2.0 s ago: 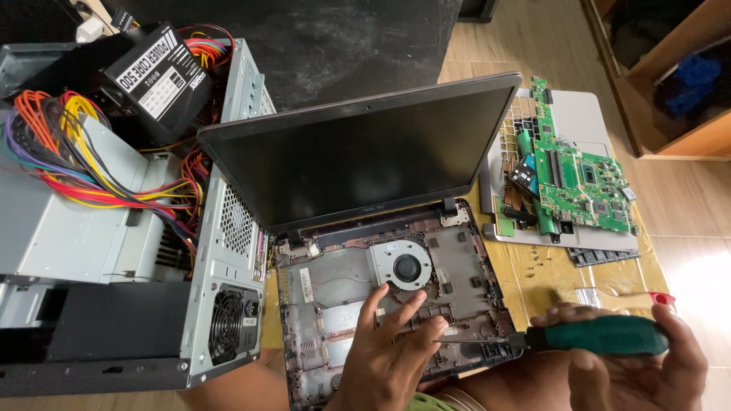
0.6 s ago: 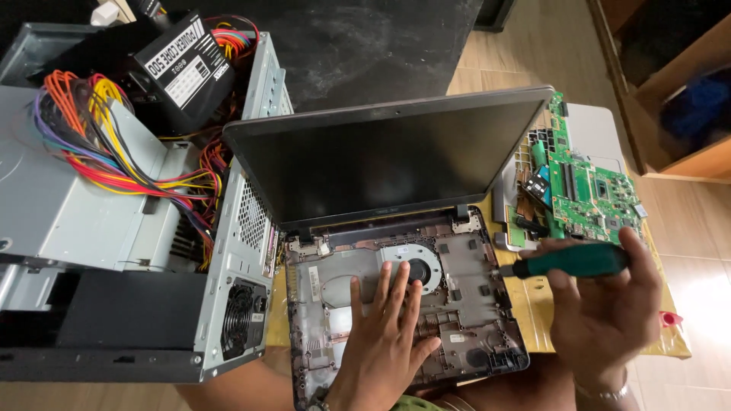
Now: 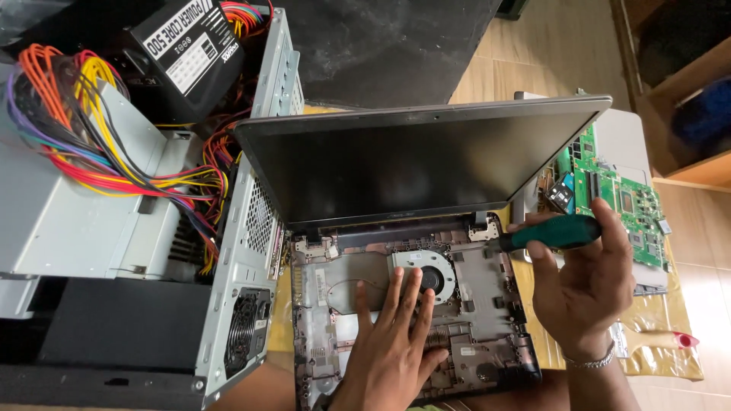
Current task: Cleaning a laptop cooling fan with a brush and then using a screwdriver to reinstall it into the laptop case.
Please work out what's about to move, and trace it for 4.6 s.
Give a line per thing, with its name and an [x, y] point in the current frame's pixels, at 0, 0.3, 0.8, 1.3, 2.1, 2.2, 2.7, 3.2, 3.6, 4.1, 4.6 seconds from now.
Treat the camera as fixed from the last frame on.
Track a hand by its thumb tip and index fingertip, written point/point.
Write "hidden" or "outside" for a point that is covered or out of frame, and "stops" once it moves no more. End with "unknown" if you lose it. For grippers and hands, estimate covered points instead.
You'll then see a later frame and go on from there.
green-handled screwdriver: [535, 236] [529, 232] [521, 232] [485, 223] [482, 227] [484, 230] [494, 245] [488, 234] [489, 227] [503, 222] [510, 227]
left hand: [449, 353]/[435, 285] [450, 354]/[434, 285] [451, 356]/[433, 286] [450, 357]/[430, 292] [446, 352]/[430, 291] [444, 353]/[430, 292] [478, 277]/[466, 247] [482, 253]/[484, 239] [488, 251]/[486, 227] [484, 245]/[486, 219] [493, 241]/[499, 216]
right hand: [536, 243]/[594, 206] [531, 240]/[585, 202] [516, 240]/[571, 202] [499, 226]/[525, 188] [479, 218]/[497, 190] [467, 225]/[496, 191] [448, 227]/[518, 244] [470, 242]/[503, 222] [486, 230]/[502, 206] [470, 223]/[529, 217] [498, 218]/[526, 181]

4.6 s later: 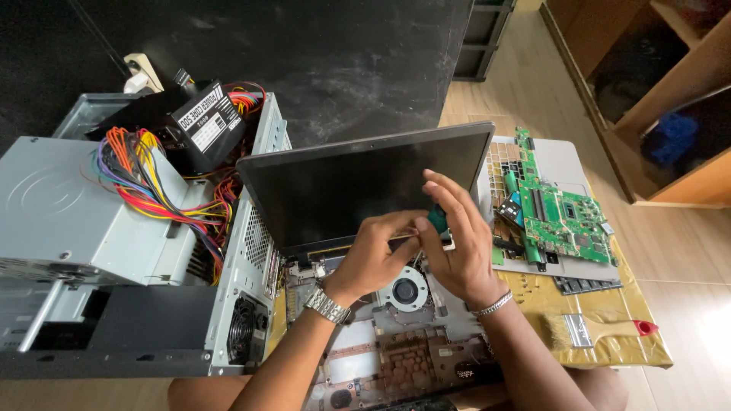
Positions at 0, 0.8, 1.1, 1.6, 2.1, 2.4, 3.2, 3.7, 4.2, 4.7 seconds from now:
green-handled screwdriver: [435, 223] [430, 223] [427, 234] [435, 243] [434, 245] [436, 246] [423, 239] [418, 241] [416, 219] [416, 226]
left hand: [429, 237]/[432, 219] [426, 241]/[430, 216] [427, 241]/[428, 211] [429, 234]/[432, 206] [429, 235]/[432, 222] [429, 232]/[428, 213] [427, 249]/[442, 213] [429, 249]/[426, 241] [426, 238]/[420, 250] [438, 243]/[423, 213]
right hand: [423, 216]/[432, 184] [404, 229]/[428, 196] [413, 233]/[422, 200] [425, 235]/[430, 204] [425, 240]/[430, 207] [428, 237]/[431, 205] [411, 235]/[427, 209] [393, 241]/[420, 226] [396, 220]/[413, 195] [396, 221]/[432, 206]

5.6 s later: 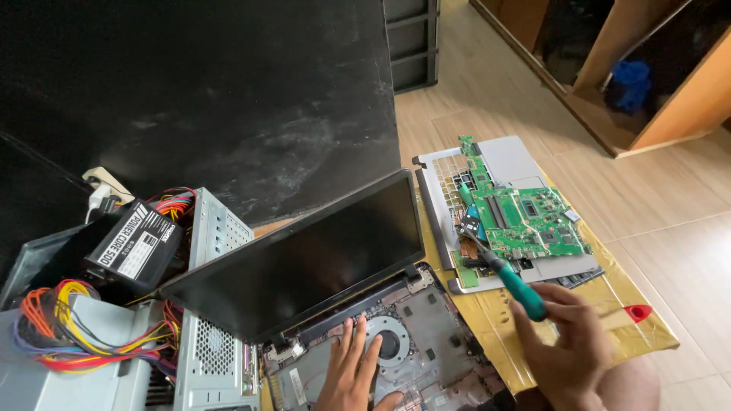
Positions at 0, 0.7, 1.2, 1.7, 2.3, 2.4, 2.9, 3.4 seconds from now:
green-handled screwdriver: [508, 277] [470, 280] [475, 277] [482, 276] stops
left hand: [403, 388]/[382, 331] [402, 389]/[387, 362] [399, 404]/[383, 361] outside/[367, 361] [380, 405]/[353, 369] [371, 406]/[353, 377] [389, 409]/[362, 371] [390, 410]/[362, 369]
right hand: [514, 302]/[548, 309] [463, 308]/[478, 291] [471, 318]/[475, 296] [452, 335]/[457, 312] [372, 386]/[363, 364] [372, 390]/[363, 364] [383, 392]/[391, 394] [538, 299]/[539, 292]

